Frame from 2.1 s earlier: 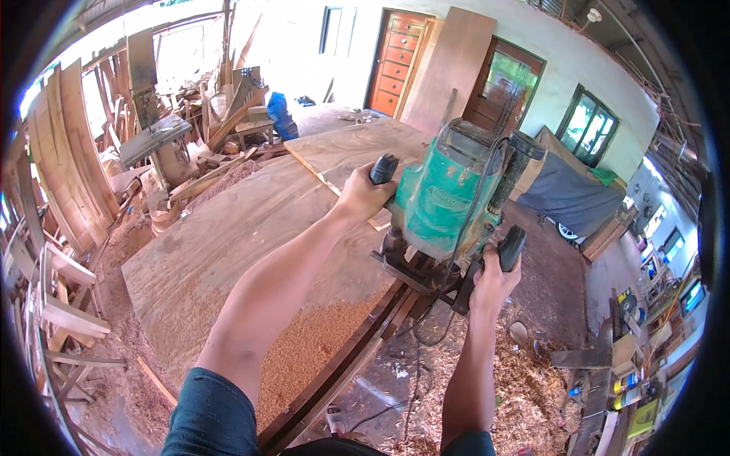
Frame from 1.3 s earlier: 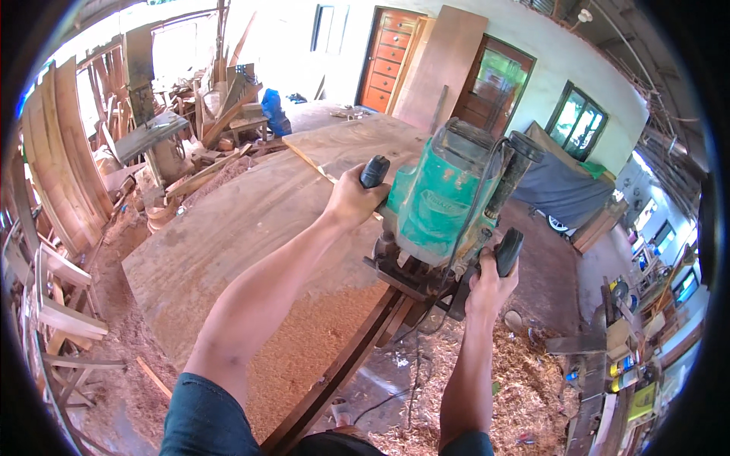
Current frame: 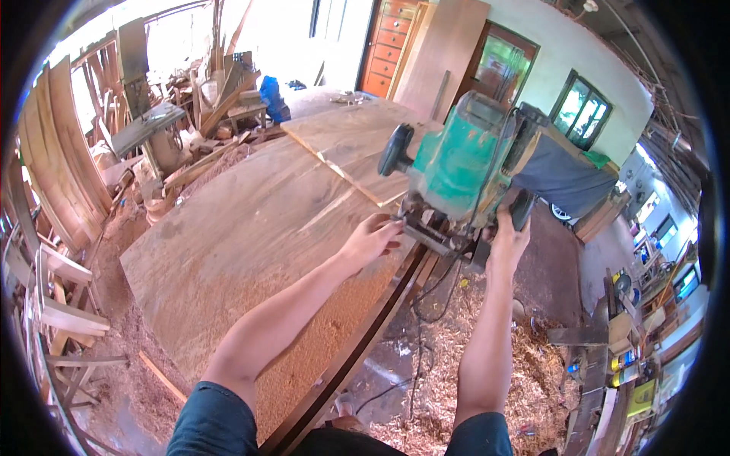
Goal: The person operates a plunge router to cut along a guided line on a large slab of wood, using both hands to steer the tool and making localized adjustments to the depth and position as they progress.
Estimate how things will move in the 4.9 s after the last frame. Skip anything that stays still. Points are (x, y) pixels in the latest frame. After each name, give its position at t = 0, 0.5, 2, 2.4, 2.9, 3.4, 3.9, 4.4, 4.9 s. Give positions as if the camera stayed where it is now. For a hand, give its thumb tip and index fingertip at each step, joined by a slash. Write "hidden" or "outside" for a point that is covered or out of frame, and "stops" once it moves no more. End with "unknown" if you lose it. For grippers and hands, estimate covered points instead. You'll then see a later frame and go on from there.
green plunge router: (462, 173) (460, 173) (454, 194) (446, 202) (437, 225) (424, 247) (417, 266) (415, 282) (416, 272)
left hand: (402, 215)/(396, 216) (417, 215)/(404, 216) (398, 249)/(387, 236) (391, 259)/(380, 244) (372, 287)/(363, 268) (357, 312)/(348, 290) (344, 334)/(336, 306) (321, 250)/(314, 236) (332, 238)/(325, 234)
right hand: (504, 205)/(508, 207) (504, 204)/(509, 203) (500, 233)/(505, 236) (497, 245)/(506, 241) (493, 277)/(500, 272) (487, 304)/(495, 293) (484, 327)/(492, 317) (482, 334)/(493, 324) (482, 325)/(497, 309)

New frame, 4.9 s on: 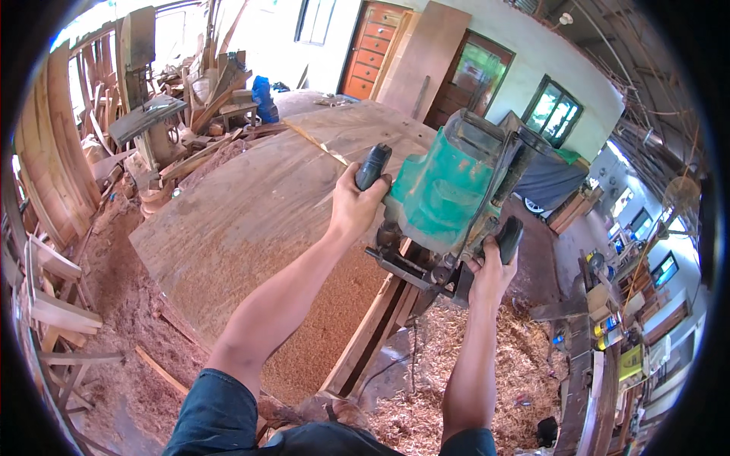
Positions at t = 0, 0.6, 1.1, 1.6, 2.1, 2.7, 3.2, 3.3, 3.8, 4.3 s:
green plunge router: (443, 202) (446, 186) (447, 185) (448, 183) (450, 169) (453, 161) (444, 184) (441, 192) (436, 206) (431, 207)
left hand: (388, 179)/(377, 180) (397, 166)/(388, 165) (397, 166)/(389, 163) (400, 165)/(391, 166) (409, 155)/(401, 155) (413, 147)/(403, 145) (394, 165)/(385, 163) (390, 171)/(380, 167) (367, 210)/(354, 202) (378, 258)/(375, 248)
right hand: (489, 236)/(495, 230) (488, 217)/(492, 215) (488, 217)/(492, 215) (487, 214)/(492, 212) (489, 198)/(492, 197) (488, 188)/(491, 187) (486, 217)/(487, 217) (485, 224)/(487, 223) (483, 241)/(487, 238) (482, 240)/(487, 237)

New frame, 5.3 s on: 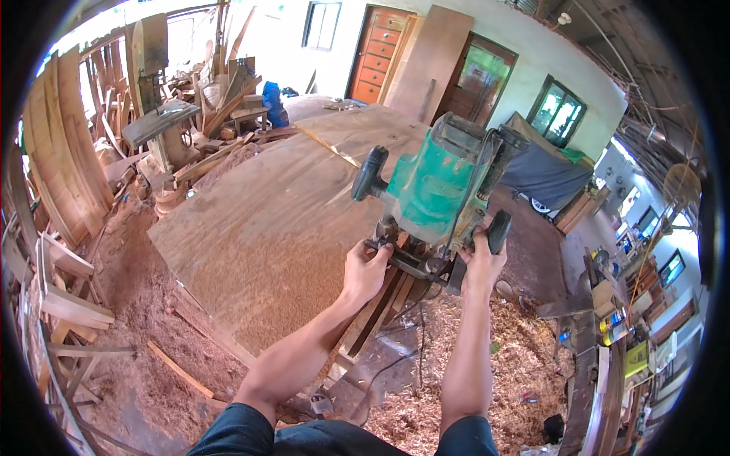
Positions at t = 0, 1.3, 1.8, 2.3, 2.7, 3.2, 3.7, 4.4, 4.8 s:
green plunge router: (437, 197) (426, 211) (424, 211) (423, 219) (411, 241) (401, 255) (391, 273) (386, 288) (389, 288)
left hand: (388, 243)/(384, 251) (338, 231)/(340, 229) (361, 165)/(365, 187) (357, 172)/(354, 200) (339, 187)/(341, 212) (323, 198)/(329, 220) (304, 214)/(316, 236) (294, 225)/(306, 247) (294, 226)/(307, 242)
right hand: (477, 228)/(481, 227) (475, 246)/(480, 245) (476, 248)/(479, 247) (472, 261)/(475, 262) (464, 284)/(470, 281) (460, 302)/(467, 299) (451, 323)/(461, 318) (450, 338)/(457, 335) (454, 336)/(460, 334)

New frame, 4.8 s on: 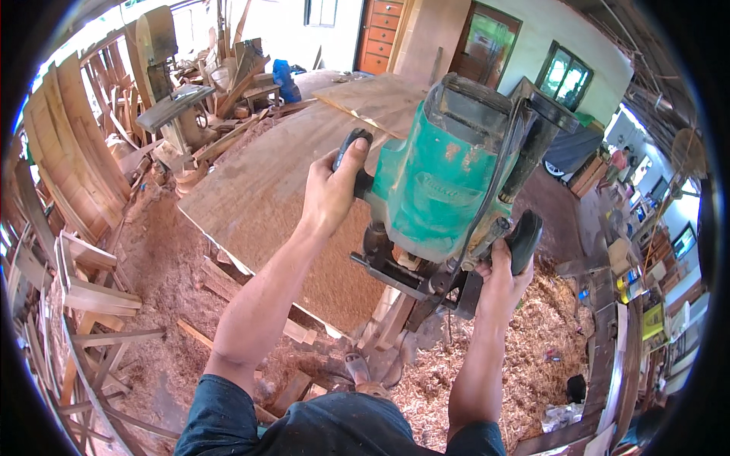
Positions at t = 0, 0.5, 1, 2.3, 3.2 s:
green plunge router: (443, 192) (442, 188) (445, 179) (454, 154) (453, 150)
left hand: (360, 139)/(365, 163) (362, 137)/(366, 159) (373, 130)/(371, 153) (394, 113)/(391, 133) (394, 108)/(395, 132)
right hand: (500, 236)/(504, 236) (501, 229)/(503, 230) (502, 218)/(504, 220) (502, 187)/(507, 188) (500, 184)/(504, 187)

